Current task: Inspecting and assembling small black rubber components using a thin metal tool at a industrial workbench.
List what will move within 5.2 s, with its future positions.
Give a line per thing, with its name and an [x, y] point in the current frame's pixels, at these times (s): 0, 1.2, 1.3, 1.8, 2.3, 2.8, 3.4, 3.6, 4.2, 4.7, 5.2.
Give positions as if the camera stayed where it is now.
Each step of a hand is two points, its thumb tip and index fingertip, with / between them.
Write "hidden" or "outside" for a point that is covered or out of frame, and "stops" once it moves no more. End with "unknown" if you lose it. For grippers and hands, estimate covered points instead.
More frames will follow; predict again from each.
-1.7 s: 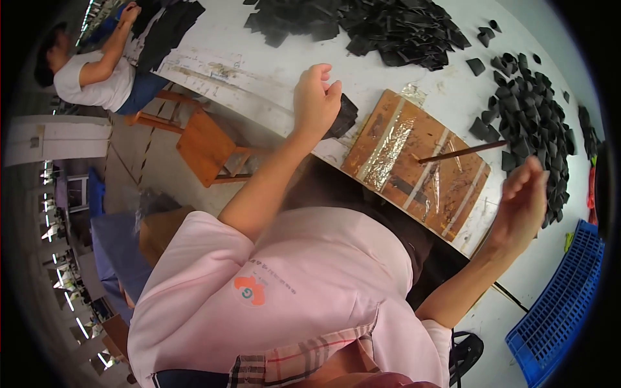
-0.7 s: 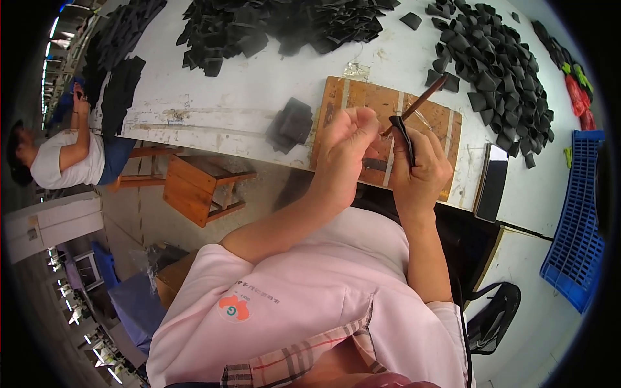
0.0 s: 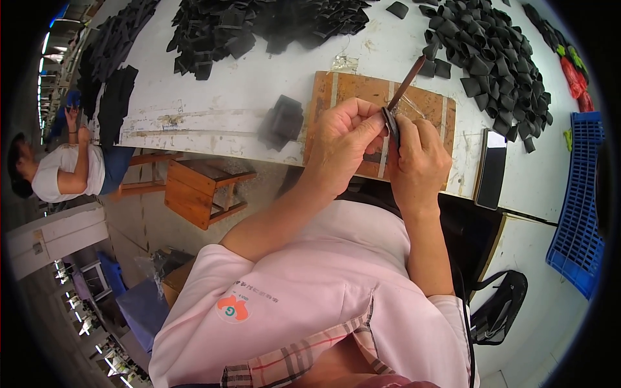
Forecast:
small black fabric sleeve: [391, 127] [381, 116] [390, 122] [386, 116] [402, 106] [404, 78] [399, 78] [399, 77] [383, 70] [394, 80] hidden
left hand: [381, 114]/[386, 118] [377, 123]/[378, 120] [385, 129]/[386, 125] [375, 113]/[367, 96] [380, 92]/[379, 81] [376, 74]/[383, 61] [388, 47]/[385, 45] [419, 74]/[421, 62] [354, 52]/[362, 51] [359, 66]/[363, 68] [283, 103]/[276, 97]
right hand: [398, 135]/[401, 120] [386, 151]/[401, 119] [384, 152]/[401, 122] [399, 123]/[402, 118] [424, 93]/[417, 113] [418, 57]/[417, 86] [388, 104]/[418, 69] [401, 103]/[417, 72] [414, 90]/[414, 79] [415, 99]/[414, 85] [398, 135]/[387, 144]

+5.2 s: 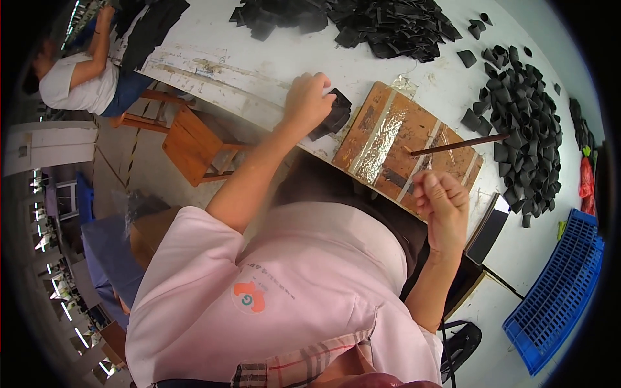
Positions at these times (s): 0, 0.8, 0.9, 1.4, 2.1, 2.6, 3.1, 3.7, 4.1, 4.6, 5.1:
small black fabric sleeve: hidden [431, 168] [432, 173] [435, 156] [441, 167] [469, 136] [481, 151] [466, 131] [574, 136] hidden hidden
left hand: [329, 95]/[325, 86] [418, 141]/[427, 142] [419, 148]/[426, 149] [424, 163]/[422, 161] [430, 156]/[434, 147] [453, 117]/[456, 108] [485, 137]/[494, 125] [454, 99]/[454, 102] [390, 89]/[387, 82] [310, 90]/[306, 88] [318, 93]/[317, 88]
right hand: [435, 173]/[421, 176] [441, 159]/[426, 157] [446, 163]/[429, 159] [435, 170]/[441, 167] [460, 171]/[449, 171] [494, 128]/[478, 144] [476, 158]/[496, 144] [468, 148]/[482, 144] [548, 155]/[532, 140] [410, 168]/[401, 173] [391, 154]/[374, 169]

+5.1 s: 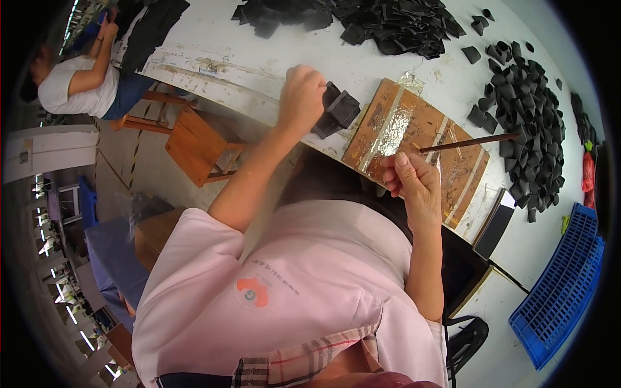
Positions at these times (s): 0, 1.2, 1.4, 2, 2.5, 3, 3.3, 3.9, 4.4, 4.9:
small black fabric sleeve: hidden [437, 148] [436, 146] [443, 148] [449, 160] [478, 140] [486, 138] [486, 133] [482, 124] [482, 131]
left hand: [326, 90]/[325, 85] [427, 149]/[423, 147] [434, 155]/[429, 151] [431, 147]/[433, 147] [440, 159]/[440, 149] [467, 118]/[470, 111] [482, 123]/[490, 104] [497, 137]/[503, 134] [462, 94]/[474, 97] [481, 129]/[483, 128]
right hand: [403, 152]/[385, 167] [436, 160]/[446, 154] [434, 163]/[444, 157] [441, 161]/[446, 158] [467, 164]/[462, 171] [500, 120]/[486, 145] [505, 133]/[499, 139] [481, 141]/[485, 138] [488, 143]/[493, 138] [488, 145]/[490, 141]

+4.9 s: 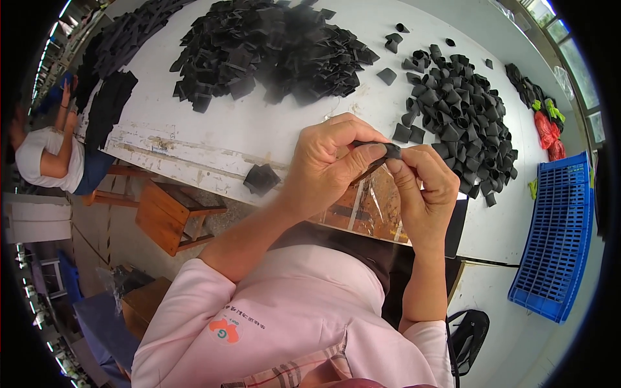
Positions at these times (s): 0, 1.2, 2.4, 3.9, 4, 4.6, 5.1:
small black fabric sleeve: hidden [375, 197] [364, 190] [390, 166] [384, 150] [372, 145] [403, 133]
left hand: [380, 150]/[383, 147] [360, 201]/[361, 194] [358, 192]/[361, 179] [395, 151]/[403, 138] [378, 131]/[387, 131] [346, 128]/[357, 130] [348, 137]/[352, 134]
right hand: [393, 161]/[394, 157] [382, 186]/[372, 193] [376, 190]/[372, 189] [400, 160]/[407, 152] [374, 170]/[396, 149] [390, 163]/[393, 151] [430, 145]/[420, 147]

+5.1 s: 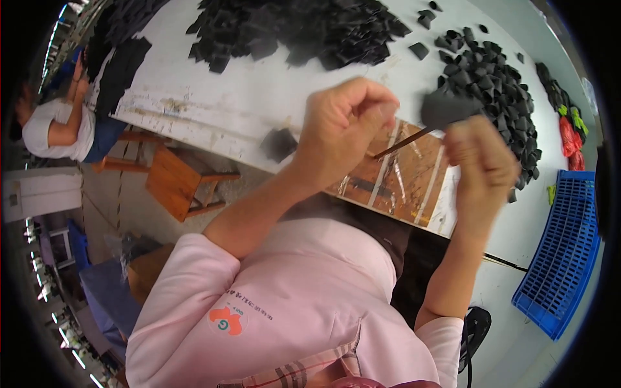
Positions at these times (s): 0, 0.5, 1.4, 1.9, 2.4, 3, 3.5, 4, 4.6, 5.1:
small black fabric sleeve: hidden hidden [371, 179] [390, 179] [382, 161] [399, 169] [422, 137] [447, 131] [439, 132] [440, 140]
left hand: [385, 105]/[389, 103] [273, 134]/[270, 129] [370, 157]/[371, 156] [379, 169]/[381, 166] [376, 169]/[376, 164] [385, 162]/[391, 153] [406, 118]/[412, 111] [425, 120]/[441, 115] [425, 121]/[436, 118] [431, 129]/[438, 125]
right hand: [472, 128]/[461, 128] [390, 174]/[380, 180] [381, 166]/[374, 164] [406, 166]/[391, 167] [384, 174]/[392, 165] [420, 164]/[410, 178] [414, 140]/[404, 156] [428, 147]/[453, 134] [428, 139]/[435, 146] [422, 142]/[430, 146]

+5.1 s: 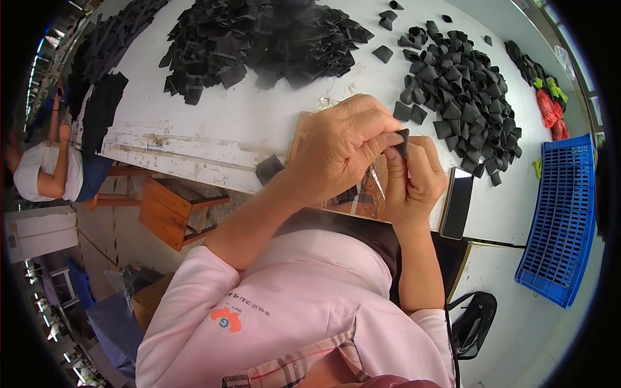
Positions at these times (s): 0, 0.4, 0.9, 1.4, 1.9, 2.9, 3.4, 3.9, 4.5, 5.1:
small black fabric sleeve: [402, 142] [390, 134] [378, 124] [377, 130] [383, 132] hidden hidden hidden hidden hidden
small black fabric sleeve: [269, 170] [269, 170] [269, 170] [269, 170] [269, 170] [333, 177] [347, 177] [359, 169] [369, 181] [370, 179]
left hand: [390, 134]/[396, 128] [375, 112]/[389, 114] [350, 103]/[374, 109] [355, 112]/[372, 114] [373, 125]/[377, 126] [315, 164]/[323, 164] [343, 177]/[343, 177] [355, 180]/[352, 181] [367, 178]/[365, 176] [364, 174]/[366, 162]
right hand: [386, 147]/[394, 149] [382, 148]/[394, 140] [386, 142]/[390, 137] [387, 142]/[390, 137] [384, 141]/[390, 142] [318, 199]/[334, 181] [354, 193]/[360, 197] [364, 187]/[368, 181] [384, 179]/[385, 178] [384, 171]/[382, 172]

